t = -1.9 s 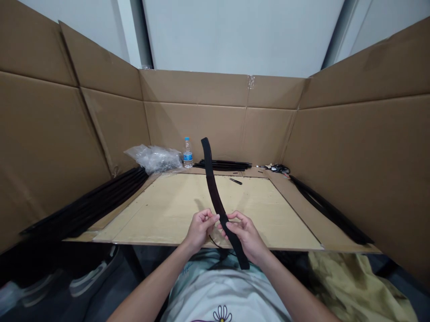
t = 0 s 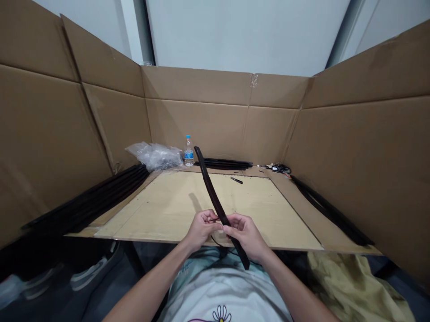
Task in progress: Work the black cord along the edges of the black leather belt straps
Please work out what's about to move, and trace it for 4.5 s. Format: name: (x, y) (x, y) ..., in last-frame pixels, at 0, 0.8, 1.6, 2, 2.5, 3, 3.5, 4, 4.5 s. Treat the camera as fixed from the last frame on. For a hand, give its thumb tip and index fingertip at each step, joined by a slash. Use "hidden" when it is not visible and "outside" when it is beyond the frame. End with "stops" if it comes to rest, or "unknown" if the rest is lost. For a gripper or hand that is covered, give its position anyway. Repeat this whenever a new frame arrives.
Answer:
left hand: (224, 226)/(215, 222) (225, 224)/(215, 225) (223, 227)/(222, 223) (225, 228)/(224, 226) (222, 224)/(221, 222) (221, 223)/(219, 223) stops
right hand: (221, 229)/(220, 224) (228, 216)/(233, 227) (219, 232)/(227, 227) (229, 217)/(234, 229) (228, 218)/(234, 230) (227, 221)/(234, 231) (227, 222)/(235, 232) (228, 221)/(234, 232) (224, 221)/(222, 214)

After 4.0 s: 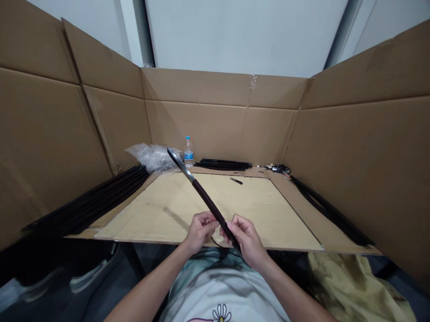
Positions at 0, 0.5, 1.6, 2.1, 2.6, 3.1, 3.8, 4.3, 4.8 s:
black strap with cord-wrapped middle: (210, 203) (215, 200) (201, 205) (199, 207) (219, 194) (216, 197) (218, 199) (213, 198) (209, 201)
right hand: (228, 222)/(233, 233) (223, 222)/(222, 214) (222, 234)/(221, 217) (221, 238)/(220, 220) (230, 219)/(230, 208) (226, 220)/(226, 213) (225, 223)/(228, 222) (225, 223)/(226, 225) (218, 234)/(223, 224)

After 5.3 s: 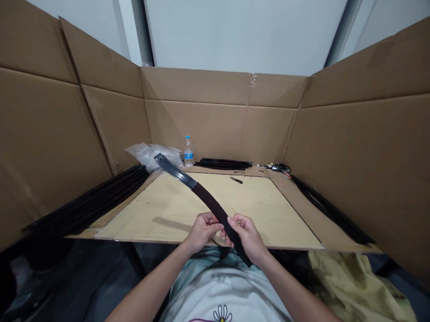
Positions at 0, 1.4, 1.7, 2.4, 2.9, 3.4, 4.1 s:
right hand: (228, 217)/(231, 228) (229, 216)/(234, 226) (228, 218)/(231, 222) (223, 226)/(224, 214) (221, 233)/(232, 227) (222, 230)/(219, 222) (222, 230)/(221, 219)

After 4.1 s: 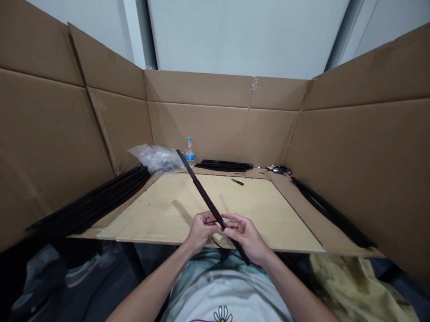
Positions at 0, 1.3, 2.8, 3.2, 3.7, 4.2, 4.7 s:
black strap with cord-wrapped middle: (209, 203) (212, 203) (217, 197) (210, 204) (207, 206) (213, 204) (212, 202)
left hand: (225, 230)/(218, 224) (224, 225)/(214, 227) (226, 229)/(216, 224) (228, 233)/(225, 227) (229, 234)/(226, 237) (227, 227)/(220, 233) (226, 223)/(215, 229)
right hand: (223, 232)/(222, 220) (228, 221)/(230, 227) (229, 225)/(233, 222) (219, 239)/(228, 229) (229, 223)/(234, 234) (230, 219)/(231, 231) (230, 222)/(231, 229)

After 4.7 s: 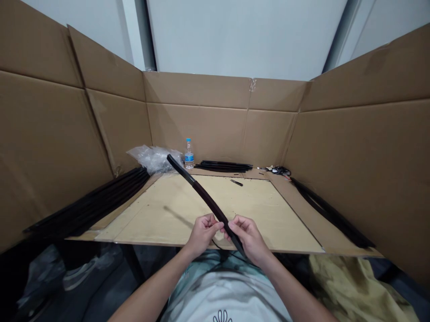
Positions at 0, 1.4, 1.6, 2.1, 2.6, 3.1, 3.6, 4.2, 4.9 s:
plain black strap: hidden hidden hidden hidden hidden hidden (308, 198) (309, 207) (306, 219)
black cord: (217, 245) (216, 245) (216, 245) (226, 230) (227, 226) (229, 222) (239, 243) (238, 242) (236, 240)
left hand: (225, 224)/(214, 230) (225, 226)/(215, 230) (225, 222)/(216, 228) (232, 223)/(231, 219) (229, 221)/(224, 211) (224, 218)/(222, 212) (219, 219)/(222, 214) (217, 218)/(220, 210) (214, 215)/(217, 207)
right hand: (229, 223)/(231, 230) (225, 225)/(228, 227) (225, 227)/(227, 223) (234, 231)/(225, 218) (229, 236)/(219, 220) (231, 227)/(222, 220) (311, 213)/(313, 206) (313, 217)/(311, 211) (297, 213)/(304, 220)

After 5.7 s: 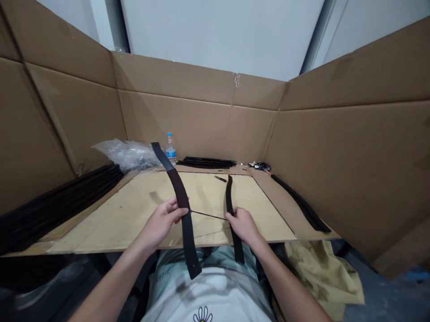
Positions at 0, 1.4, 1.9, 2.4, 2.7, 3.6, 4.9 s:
black strap with cord-wrapped middle: (182, 197) (198, 212) stops
black cord: (208, 215) (219, 225) (218, 225) (219, 224) (219, 225) (220, 224) (246, 230)
small black thread snips: (221, 179) (216, 179) (217, 195) (200, 235) (199, 238) (201, 233) (213, 232)
left hand: (191, 209)/(193, 201) (206, 229)/(206, 225) stops
right hand: (228, 215)/(229, 220) (216, 187)/(218, 183) (222, 194)/(219, 197) (213, 232)/(214, 248) (210, 235)/(211, 250) (208, 232)/(212, 248) (208, 229)/(218, 241)

